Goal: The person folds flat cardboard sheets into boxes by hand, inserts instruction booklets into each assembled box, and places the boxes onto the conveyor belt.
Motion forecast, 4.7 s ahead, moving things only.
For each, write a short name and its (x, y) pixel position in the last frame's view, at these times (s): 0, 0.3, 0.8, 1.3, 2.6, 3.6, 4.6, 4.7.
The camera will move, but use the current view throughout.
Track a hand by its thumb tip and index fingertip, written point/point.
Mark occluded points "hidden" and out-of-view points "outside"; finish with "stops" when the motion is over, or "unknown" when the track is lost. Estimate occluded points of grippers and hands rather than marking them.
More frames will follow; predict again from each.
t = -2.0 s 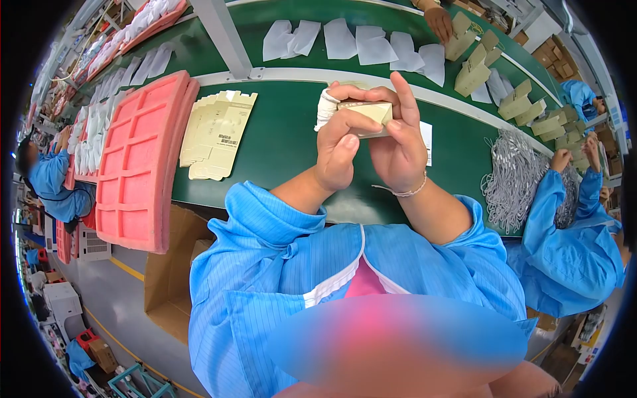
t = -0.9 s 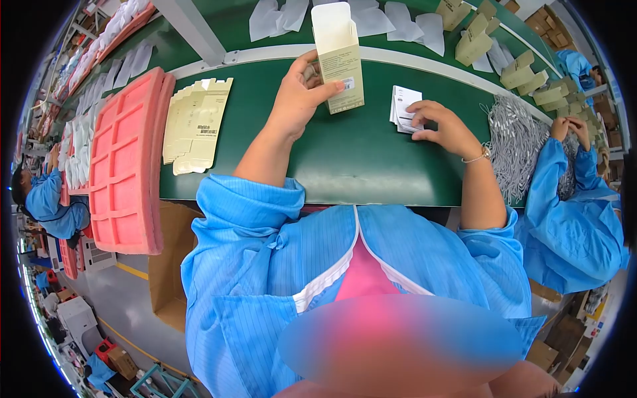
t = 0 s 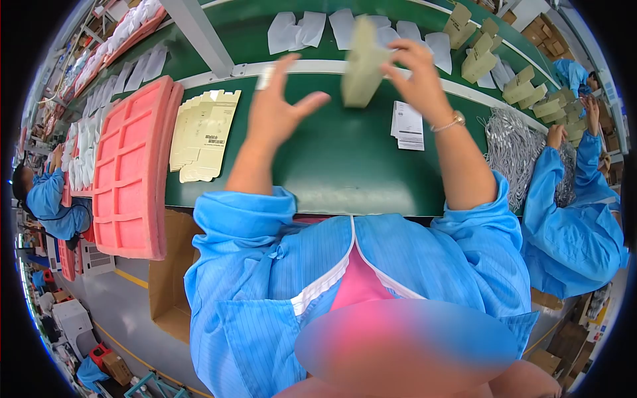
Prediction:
beige cardboard box: (362, 66) (436, 51) (477, 60) stops
beige cardboard box: (209, 134) (210, 126) (228, 94) (381, 100) (322, 79) (359, 60) (437, 45) (437, 45)
beige cardboard box: hidden hidden (204, 135) (204, 135) (204, 135) (204, 135) (349, 93) (352, 99)
left hand: (323, 98)/(295, 58) (235, 116)/(202, 91) (247, 77)/(192, 61) (356, 111)/(325, 70) (330, 89)/(313, 69) (310, 102)/(287, 61) (361, 107)/(329, 65) (361, 114)/(337, 72)
right hand: (385, 68)/(389, 59) (447, 52)/(452, 49) (430, 53)/(449, 34) (377, 111)/(367, 72) (399, 150)/(392, 114) (380, 64)/(384, 57) (363, 100)/(347, 77) (366, 101)/(353, 75)

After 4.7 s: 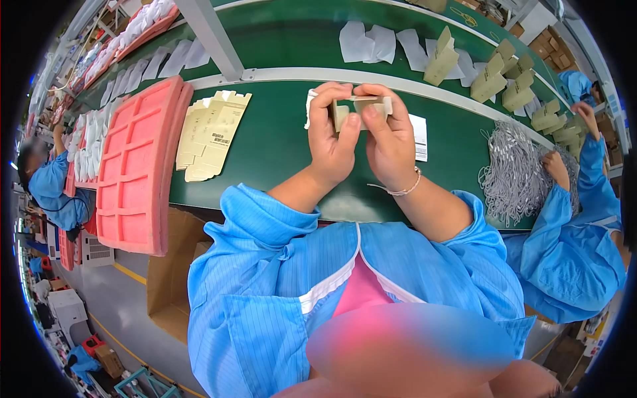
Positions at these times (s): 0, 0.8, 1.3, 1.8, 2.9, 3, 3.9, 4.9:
beige cardboard box: (358, 109) (351, 104) (355, 100) (376, 115) (451, 68) stops
beige cardboard box: (215, 135) (215, 135) (215, 135) (215, 135) (264, 90) (302, 78) (328, 111) (338, 98)
white instruction booklet: (419, 138) (419, 138) (412, 133) (394, 90) hidden hidden hidden hidden
left hand: (366, 124)/(345, 82) (352, 111)/(325, 70) (351, 115)/(336, 86) (366, 138)/(356, 97) (272, 76)/(225, 60) (315, 74)/(267, 50) (352, 122)/(363, 100) (323, 95)/(334, 80)
right hand: (371, 112)/(360, 86) (368, 124)/(374, 97) (420, 159)/(413, 136) (406, 90)/(403, 83) (435, 66)/(457, 51) (394, 72)/(411, 46) (374, 109)/(364, 82) (358, 135)/(352, 119)

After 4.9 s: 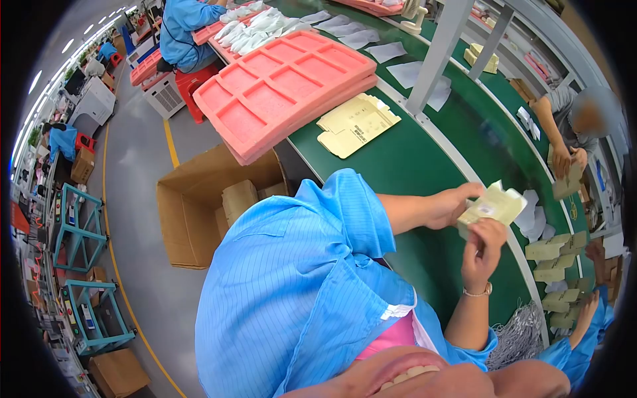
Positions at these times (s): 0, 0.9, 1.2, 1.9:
beige cardboard box: (491, 210) (475, 196) (477, 211) (484, 213)
white instruction booklet: hidden (483, 260) (515, 241) hidden
left hand: (477, 196)/(485, 190) (466, 212)/(472, 182) (464, 223)/(476, 195) (468, 224)/(479, 200)
right hand: (475, 241)/(486, 230) (481, 278)/(482, 272) (525, 258)/(528, 250) (482, 273)/(488, 263)

